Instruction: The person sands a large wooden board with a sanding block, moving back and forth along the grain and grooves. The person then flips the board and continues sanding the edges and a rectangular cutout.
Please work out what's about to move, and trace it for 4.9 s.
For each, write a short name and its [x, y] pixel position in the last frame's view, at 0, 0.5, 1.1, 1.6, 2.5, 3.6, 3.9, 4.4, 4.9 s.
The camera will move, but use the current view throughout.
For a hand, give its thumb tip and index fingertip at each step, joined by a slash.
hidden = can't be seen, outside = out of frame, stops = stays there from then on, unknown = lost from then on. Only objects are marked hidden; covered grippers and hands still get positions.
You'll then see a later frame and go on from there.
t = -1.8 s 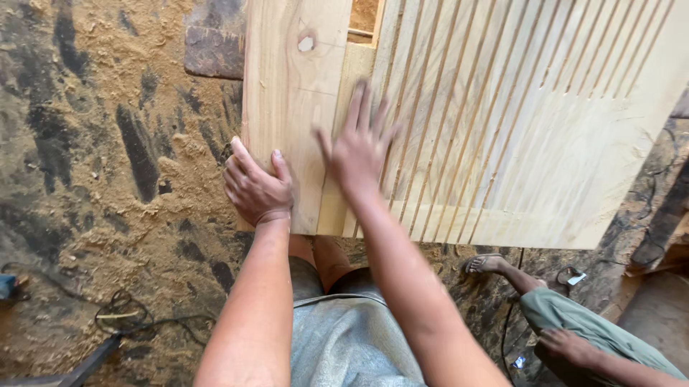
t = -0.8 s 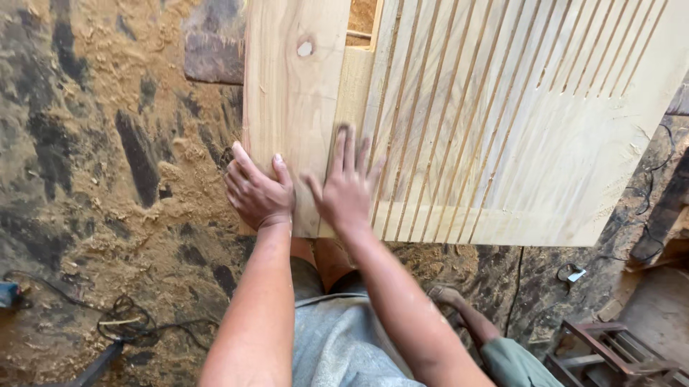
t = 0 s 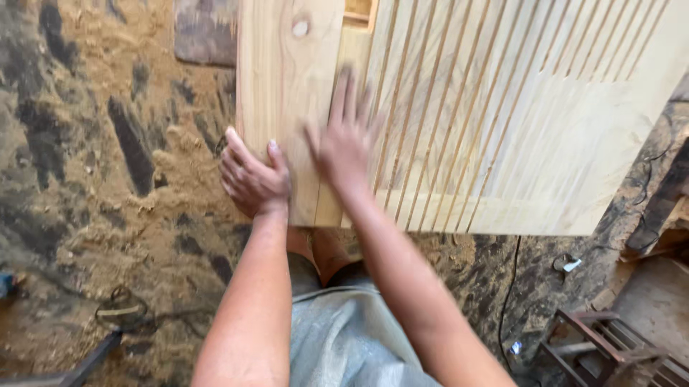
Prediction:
small reddish-brown sanding block: [340, 92] [339, 103] [331, 166] [342, 165] [358, 95] [337, 131] [336, 147] [346, 127] [346, 126]
left hand: [272, 141]/[227, 129] [274, 147]/[228, 133] [272, 138]/[226, 123] [271, 144]/[228, 132] [272, 144]/[228, 132] [273, 144]/[229, 131] [278, 140]/[232, 126] [274, 141]/[233, 130] [365, 157]/[339, 112]
right hand: [299, 121]/[347, 76] [298, 131]/[346, 91] [297, 188]/[338, 145] [303, 188]/[348, 143] [310, 127]/[362, 88] [300, 165]/[343, 121] [301, 169]/[345, 125] [400, 125]/[445, 106] [404, 126]/[447, 106]

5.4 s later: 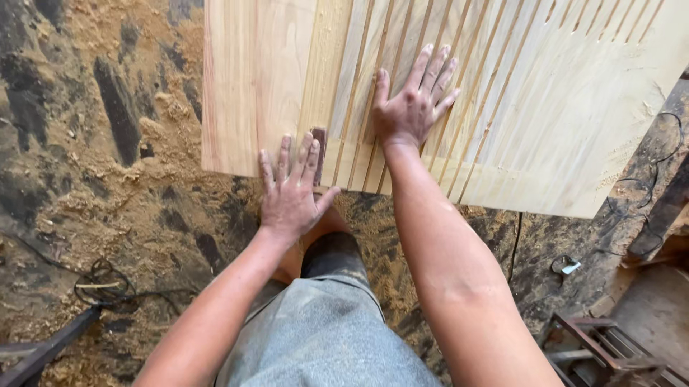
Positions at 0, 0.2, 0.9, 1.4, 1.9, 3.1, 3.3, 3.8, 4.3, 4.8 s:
small reddish-brown sanding block: [315, 157] [320, 155] [331, 86] [322, 77] [313, 99] [311, 183] [307, 144] [302, 145] [309, 156] [306, 146]
left hand: [340, 194]/[315, 145] [352, 187]/[324, 134] [365, 126]/[333, 74] [357, 119]/[322, 68] [344, 140]/[312, 86] [343, 210]/[316, 163] [339, 185]/[309, 139] [338, 198]/[310, 150] [342, 196]/[316, 149] [341, 195]/[309, 146]

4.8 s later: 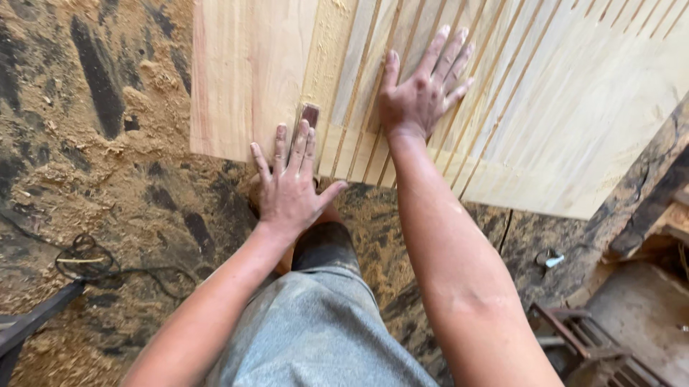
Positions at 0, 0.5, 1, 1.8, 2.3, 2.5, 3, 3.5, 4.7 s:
small reddish-brown sanding block: [305, 133] [319, 133] [341, 29] outside outside [344, 20] outside outside [337, 108]
left hand: [341, 188]/[308, 134] [354, 175]/[324, 124] [376, 106]/[343, 52] [393, 49]/outside [404, 21]/outside [379, 93]/[345, 24] [373, 73]/[345, 11] [367, 58]/outside [364, 154]/[340, 89]

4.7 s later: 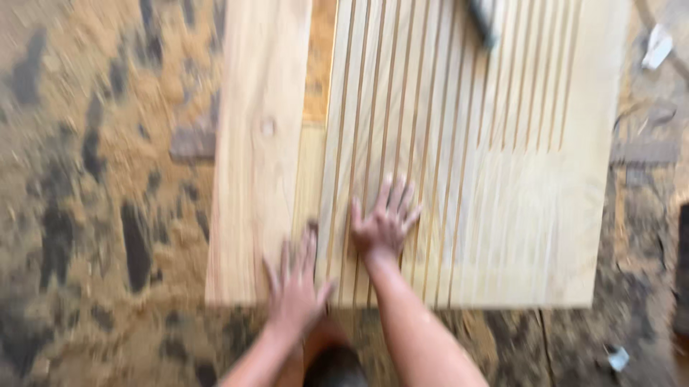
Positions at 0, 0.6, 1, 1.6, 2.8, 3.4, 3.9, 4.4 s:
small reddish-brown sanding block: [310, 245] [308, 218] [309, 187] [307, 199] [299, 267] [287, 259] [297, 160] [304, 193]
left hand: [339, 277]/[309, 231] [341, 238]/[309, 200] [337, 214]/[308, 177] [339, 222]/[308, 187] [330, 290]/[300, 252] [321, 278]/[292, 240] [329, 189]/[297, 150] [333, 224]/[304, 187]

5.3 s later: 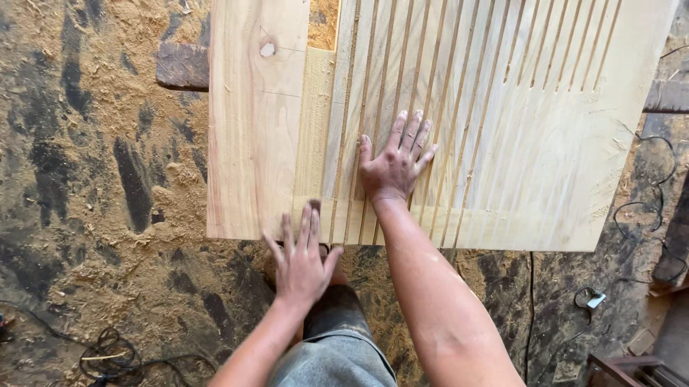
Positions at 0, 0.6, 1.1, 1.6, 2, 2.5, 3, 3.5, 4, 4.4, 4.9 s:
small reddish-brown sanding block: [312, 224] [316, 173] [312, 214] [308, 162] [312, 106] [299, 198] [298, 225] [309, 166] [318, 50] [314, 199] [310, 219]
left hand: [342, 248]/[313, 211] [347, 194]/[318, 154] [344, 236]/[316, 194] [344, 189]/[310, 144] [343, 132]/[311, 91] [330, 223]/[302, 183] [330, 244]/[299, 202] [339, 197]/[309, 149] [358, 87]/[321, 44] [345, 223]/[316, 183] [345, 241]/[312, 199]

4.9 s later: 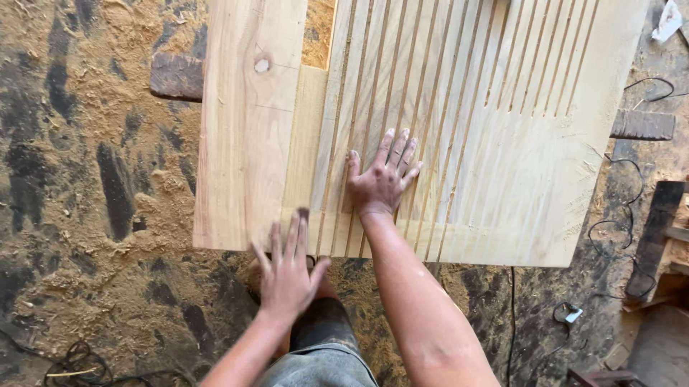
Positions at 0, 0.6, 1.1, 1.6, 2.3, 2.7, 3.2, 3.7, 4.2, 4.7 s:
small reddish-brown sanding block: [300, 231] [302, 212] [313, 111] [312, 111] [313, 80] [296, 188] [297, 204] [304, 180] [310, 154] [305, 136]
left hand: [334, 254]/[303, 211] [334, 241]/[305, 196] [343, 145]/[314, 99] [344, 143]/[314, 100] [347, 114]/[314, 69] [328, 211]/[298, 170] [332, 225]/[300, 182] [340, 204]/[308, 161] [348, 176]/[313, 134] [343, 165]/[309, 121]

